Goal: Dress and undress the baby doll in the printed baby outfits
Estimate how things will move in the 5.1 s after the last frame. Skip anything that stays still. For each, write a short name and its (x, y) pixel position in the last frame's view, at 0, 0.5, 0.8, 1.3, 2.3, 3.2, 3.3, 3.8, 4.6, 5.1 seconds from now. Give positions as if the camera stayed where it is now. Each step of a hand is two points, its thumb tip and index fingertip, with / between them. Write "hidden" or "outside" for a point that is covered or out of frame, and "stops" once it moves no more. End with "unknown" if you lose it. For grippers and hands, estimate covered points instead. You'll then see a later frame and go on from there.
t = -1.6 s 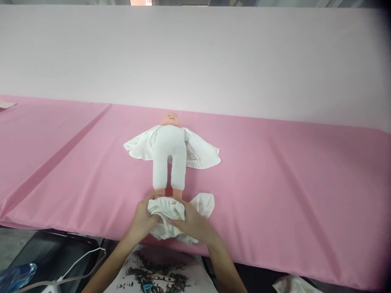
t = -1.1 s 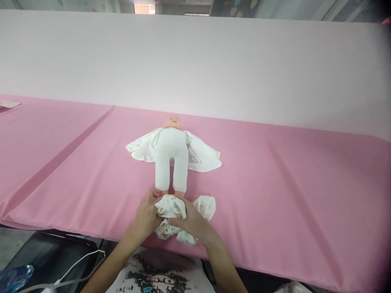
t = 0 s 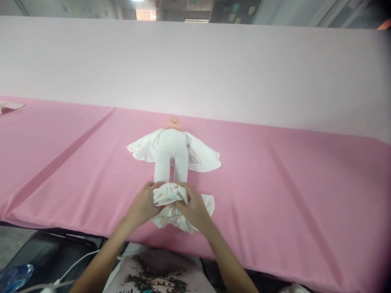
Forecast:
white printed baby pants: (174, 207) (168, 182) (170, 176) (174, 166) (171, 168) (173, 172) (173, 170) (171, 163) stops
baby doll: (172, 151) (170, 144) (172, 140) (175, 135) (173, 138) stops
left hand: (168, 202)/(169, 188) (155, 177)/(155, 164) (156, 160)/(155, 160) (162, 151)/(169, 147) (162, 141)/(167, 139) unknown
right hand: (177, 200)/(170, 187) (171, 168)/(163, 156) (171, 151)/(165, 148) (175, 145)/(169, 139) (174, 140)/(175, 148) (173, 147)/(172, 146) (173, 146)/(173, 145) (177, 149)/(175, 153) (173, 147)/(173, 148) (177, 138)/(175, 138)

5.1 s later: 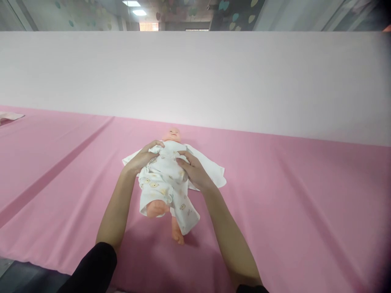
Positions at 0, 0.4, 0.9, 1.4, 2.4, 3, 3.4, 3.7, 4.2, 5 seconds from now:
white printed baby pants: (167, 184) (167, 189) (166, 181) (165, 189) (164, 189) (163, 192) (163, 193) (161, 197) (163, 188) (162, 192)
left hand: (163, 155)/(163, 150) (164, 173)/(160, 168) (166, 157)/(171, 151) (162, 163)/(160, 164) (161, 163)/(164, 159) (157, 166)/(160, 169) (156, 169)/(167, 168) (155, 173)/(169, 173) (165, 171)/(172, 165) (162, 172)/(173, 165)
right hand: (174, 158)/(173, 156) (170, 165)/(172, 158) (170, 162)/(170, 163) (162, 173)/(165, 168) (164, 174)/(166, 168) (163, 175)/(162, 170) (162, 169)/(161, 166) (161, 190)/(161, 183) (165, 182)/(161, 170) (164, 177)/(159, 168)

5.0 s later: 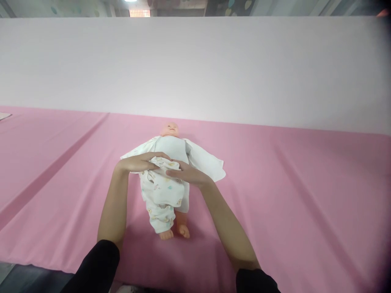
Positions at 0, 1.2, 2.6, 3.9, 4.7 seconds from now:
left hand: (161, 168)/(172, 161) (163, 168)/(168, 165) (158, 168)/(169, 161) (159, 175)/(168, 166) (159, 185)/(169, 171)

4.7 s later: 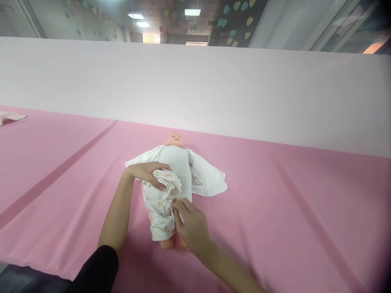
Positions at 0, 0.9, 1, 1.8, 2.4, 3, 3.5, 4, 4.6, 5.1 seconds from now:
left hand: (163, 191)/(172, 178) (161, 191)/(171, 180) (160, 192)/(170, 182) (160, 178)/(165, 173) (158, 172)/(169, 170) (156, 170)/(166, 166) (158, 177)/(162, 170) (159, 175)/(166, 171) (161, 179)/(164, 169) (164, 186)/(175, 169)
right hand: (180, 205)/(173, 208) (189, 216)/(189, 206) (188, 193)/(195, 182) (170, 168)/(169, 152) (162, 177)/(168, 156) (161, 178)/(161, 170) (163, 191)/(166, 187) (167, 196)/(164, 189) (162, 187)/(158, 179) (169, 186)/(165, 176)

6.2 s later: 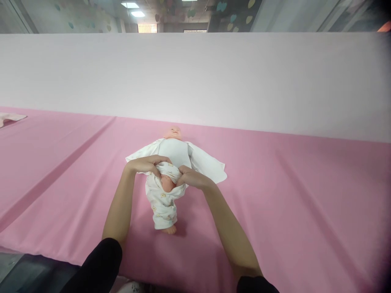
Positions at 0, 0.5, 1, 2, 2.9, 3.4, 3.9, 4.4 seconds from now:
white printed baby pants: (164, 194) (165, 195) (165, 194) (173, 195) (173, 195) (174, 194) (173, 192) (173, 191)
left hand: (162, 178)/(171, 171) (162, 175)/(174, 170) (171, 170)/(178, 169) (175, 164)/(169, 172) (172, 168)/(165, 171) (169, 166)/(162, 169) (168, 157)/(166, 161) (170, 153)/(166, 157)

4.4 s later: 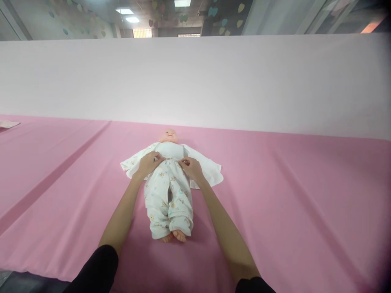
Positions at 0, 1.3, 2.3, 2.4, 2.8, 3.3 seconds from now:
left hand: (164, 158)/(161, 162) (161, 166)/(159, 166) (150, 177)/(151, 176) (150, 176)/(152, 175) (150, 172)/(154, 169) (153, 164)/(153, 166)
right hand: (179, 162)/(180, 165) (179, 166)/(183, 168) (186, 177)/(186, 177) (186, 175)/(186, 176) (186, 169)/(189, 170) (185, 165)/(189, 167)

